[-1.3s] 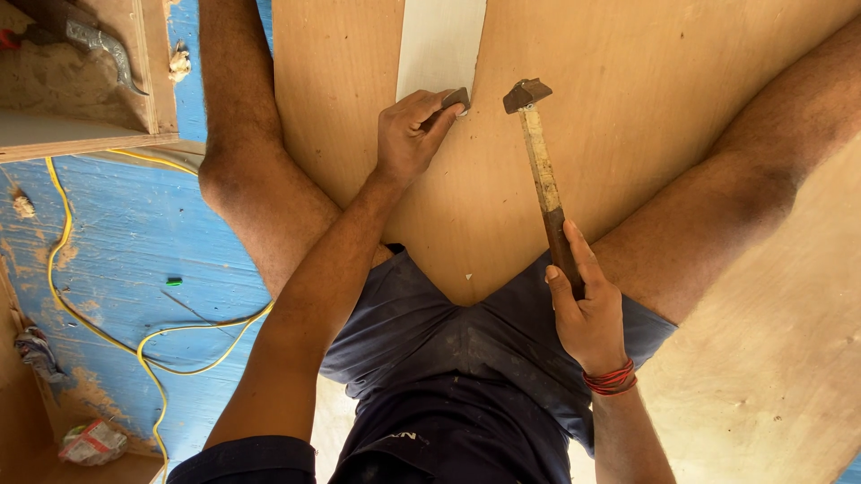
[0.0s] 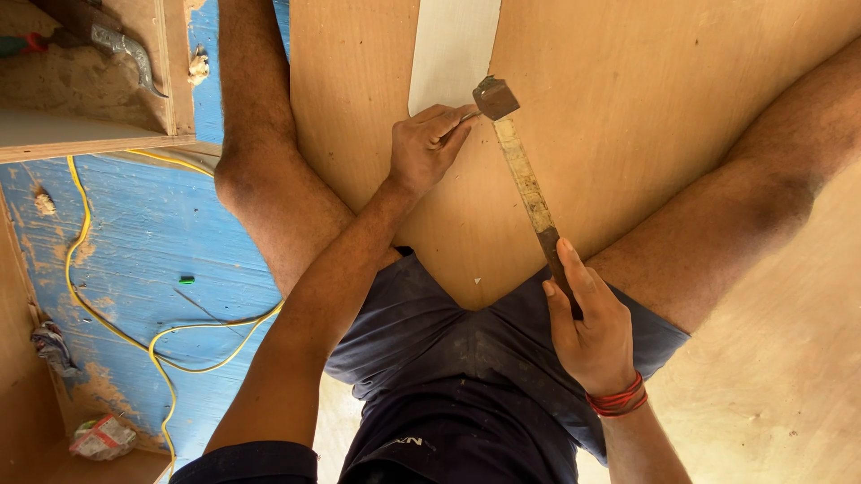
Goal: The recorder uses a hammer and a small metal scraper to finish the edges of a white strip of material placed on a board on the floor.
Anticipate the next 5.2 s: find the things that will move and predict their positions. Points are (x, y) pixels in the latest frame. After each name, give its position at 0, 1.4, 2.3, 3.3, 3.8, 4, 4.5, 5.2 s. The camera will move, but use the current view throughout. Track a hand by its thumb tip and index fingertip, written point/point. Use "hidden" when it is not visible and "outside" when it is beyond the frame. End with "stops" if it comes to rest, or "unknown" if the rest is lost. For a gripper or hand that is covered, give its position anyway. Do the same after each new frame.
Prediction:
hammer with wooden handle: (530, 196) (521, 182) (550, 198) (525, 178) (546, 189) (558, 189) (545, 195) (517, 168)
small metal scraper: (461, 117) (456, 113) (454, 109) (459, 106) (447, 94) (450, 99) (453, 96) (457, 103)
left hand: (471, 121)/(471, 107) (469, 115)/(469, 100) (460, 113)/(459, 101) (467, 115)/(464, 108) (454, 103)/(455, 101) (459, 102)/(457, 94) (462, 102)/(459, 91) (469, 109)/(465, 94)
right hand: (550, 281)/(564, 235) (546, 267)/(555, 217) (556, 280)/(577, 233) (546, 267)/(556, 219) (554, 276)/(571, 231) (560, 278)/(582, 232) (550, 281)/(571, 232) (542, 253)/(549, 202)

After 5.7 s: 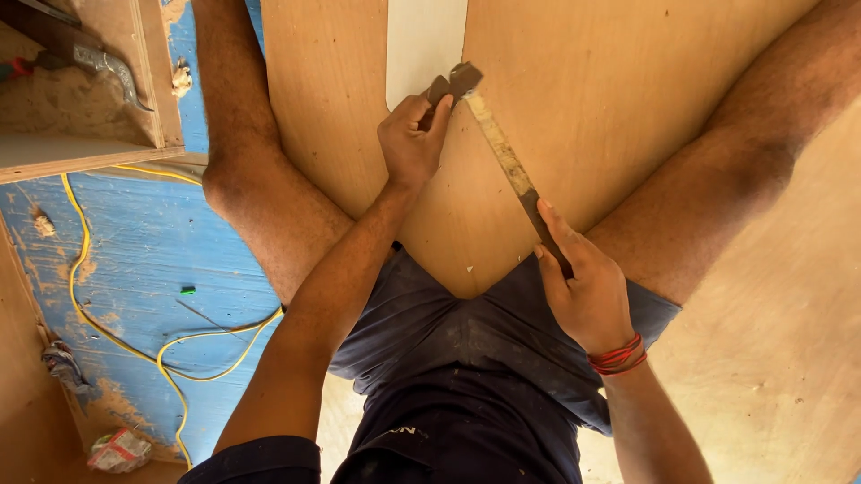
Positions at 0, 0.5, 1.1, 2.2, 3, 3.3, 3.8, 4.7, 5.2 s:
hammer with wooden handle: (513, 168) (530, 169) (505, 150) (506, 146) (496, 154) (540, 164) (547, 163) (487, 166) (495, 162)
left hand: (450, 100)/(448, 93) (449, 95)/(444, 88) (450, 94)/(445, 87) (438, 90)/(437, 95) (442, 99)/(436, 102) (444, 104)/(442, 103) (440, 98)/(434, 124) (441, 105)/(437, 102) (440, 100)/(438, 101)
right hand: (541, 250)/(547, 199) (544, 253)/(557, 206) (537, 236)/(544, 180) (538, 231)/(544, 176) (539, 224)/(529, 175) (560, 244)/(568, 196) (560, 248)/(576, 200) (538, 233)/(534, 184) (543, 230)/(531, 183)

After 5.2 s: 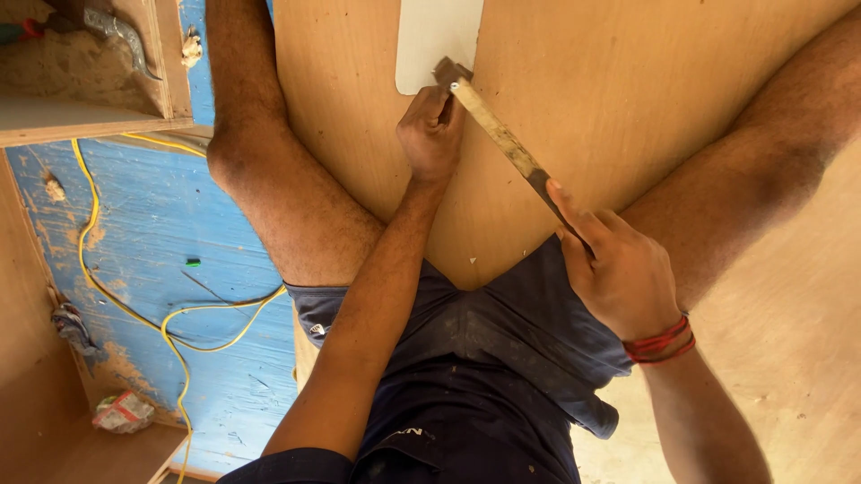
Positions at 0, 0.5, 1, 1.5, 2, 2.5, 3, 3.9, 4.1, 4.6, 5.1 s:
hammer with wooden handle: (518, 155) (567, 181) (553, 180) (542, 171) (516, 150) (519, 164) (563, 170) (552, 176) (548, 172) (516, 155) (538, 163)
small metal scraper: (459, 77) (429, 71) (444, 69) (452, 69) (453, 83) (453, 94) (451, 72) (461, 76) (462, 75) (455, 81) (436, 68)
left hand: (461, 83)/(459, 84) (432, 72)/(430, 82) (449, 73)/(447, 68) (459, 73)/(454, 62) (466, 84)/(461, 73) (462, 88)/(460, 88) (457, 76)/(456, 66) (464, 79)/(464, 71) (464, 79)/(464, 67) (463, 81)/(463, 77) (443, 75)/(442, 73)
right hand: (563, 230)/(556, 179) (570, 271)/(593, 223) (564, 268)/(584, 221) (556, 262)/(575, 213) (548, 239)/(552, 186) (548, 247)/(551, 192) (565, 263)/(586, 214) (558, 269)/(580, 220) (557, 267)/(577, 218) (547, 244)/(554, 191) (553, 252)/(567, 203)

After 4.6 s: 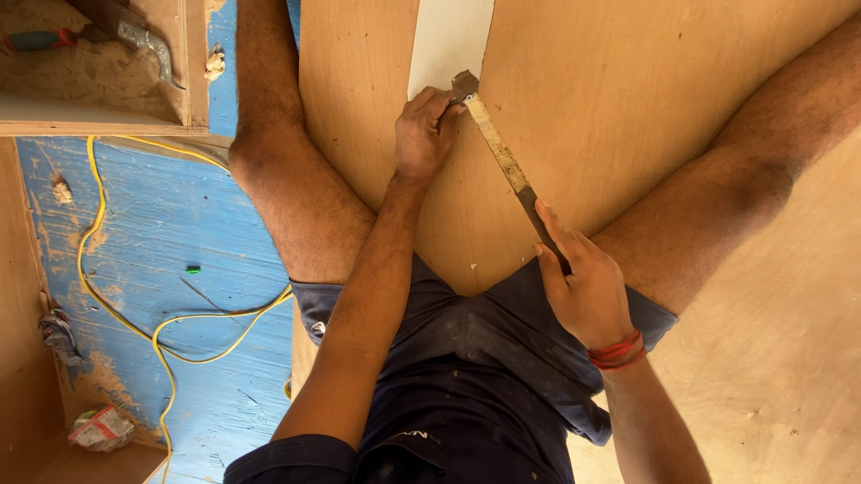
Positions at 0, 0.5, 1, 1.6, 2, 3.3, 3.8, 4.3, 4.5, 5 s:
hammer with wooden handle: (511, 168) (532, 175) (538, 185) (536, 187) (533, 177) (539, 174) (532, 176) (557, 162) (571, 160) (639, 102)
small metal scraper: (453, 101) (435, 88) (451, 94) (452, 98) (453, 96) (371, 82) (401, 95) (379, 86) (409, 99) (408, 102)
left hand: (460, 102)/(461, 98) (442, 95)/(441, 94) (456, 97)/(456, 92) (457, 100)/(456, 91) (459, 98)/(457, 92) (374, 85)/(371, 79) (403, 97)/(402, 90) (382, 84)/(388, 79) (413, 102)/(411, 97) (407, 100)/(417, 99)
right hand: (539, 250)/(546, 201) (545, 258)/(558, 213) (542, 267)/(561, 223) (541, 266)/(558, 223) (542, 263)/(560, 215) (536, 255)/(560, 206) (532, 257)/(554, 209) (550, 237)/(575, 191) (557, 216)/(578, 174) (597, 155)/(637, 121)

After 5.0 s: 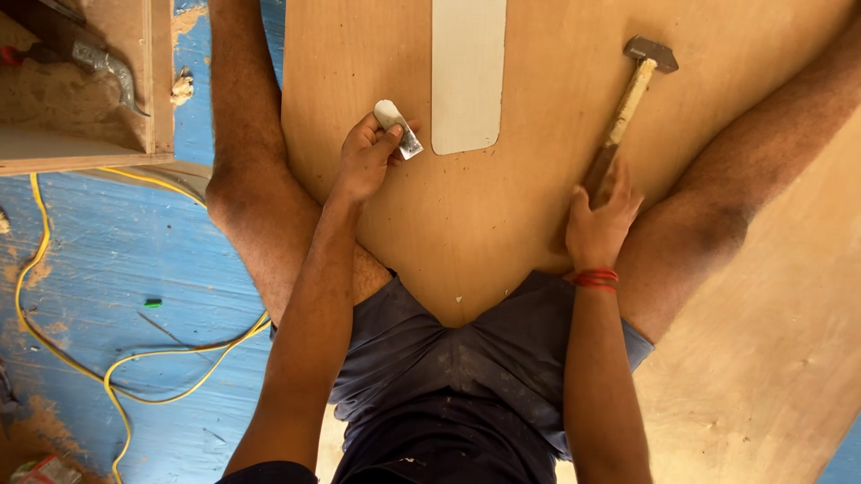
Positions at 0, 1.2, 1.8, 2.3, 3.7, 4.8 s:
hammer with wooden handle: (613, 138) (597, 166) (597, 166) (597, 166) (627, 151) (467, 207)
small metal scraper: (398, 129) (262, 110) (375, 117) (365, 118) (411, 134) (418, 143)
white laminate strip: (467, 73) (467, 73) (465, 31) (437, 41) (434, 74) (434, 74)
left hand: (397, 127)/(407, 126) (255, 110)/(259, 102) (376, 115)/(376, 98) (364, 118)/(365, 96) (408, 134)/(411, 128) (419, 140)/(421, 138)
right hand: (577, 186)/(615, 157) (444, 152)/(438, 131) (602, 40)/outside (568, 51)/(633, 34) (575, 208)/(628, 179) (474, 248)/(481, 250)

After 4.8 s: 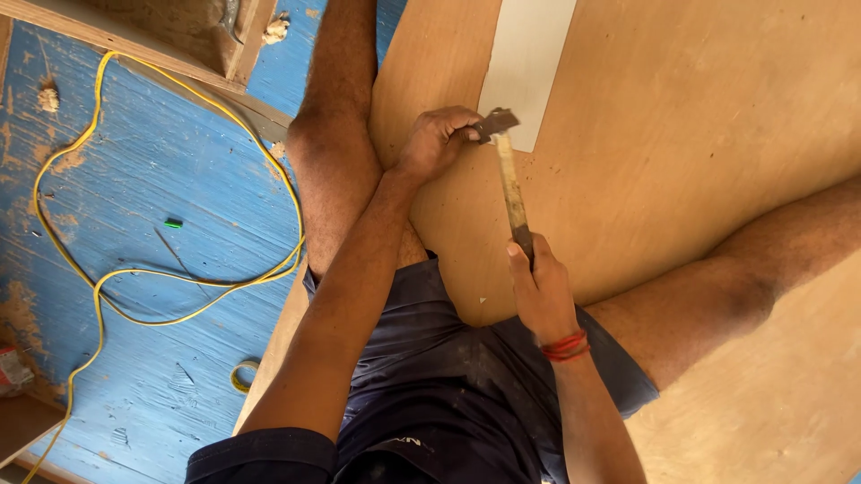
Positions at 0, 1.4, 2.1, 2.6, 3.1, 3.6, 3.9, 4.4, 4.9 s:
hammer with wooden handle: (514, 204) (525, 197) (540, 187) (553, 209) (549, 211) (519, 198) (531, 188) (543, 201) (534, 208)
small metal scraper: (478, 132) (478, 116) (476, 118) (466, 106) (475, 110) (477, 112) (478, 110) (471, 99) (476, 103)
left hand: (479, 129)/(482, 127) (473, 116)/(482, 117) (471, 114)/(480, 115) (467, 108)/(470, 111) (471, 104)/(480, 108) (481, 107)/(483, 108) (480, 106)/(481, 109) (468, 96)/(474, 102) (475, 99)/(481, 99)
right hand: (512, 245)/(513, 249) (523, 239)/(522, 236) (526, 227)/(527, 229) (545, 240)/(532, 244) (542, 242)/(528, 243) (520, 236)/(516, 231) (528, 228)/(526, 225) (540, 237)/(525, 237) (533, 244)/(518, 239)

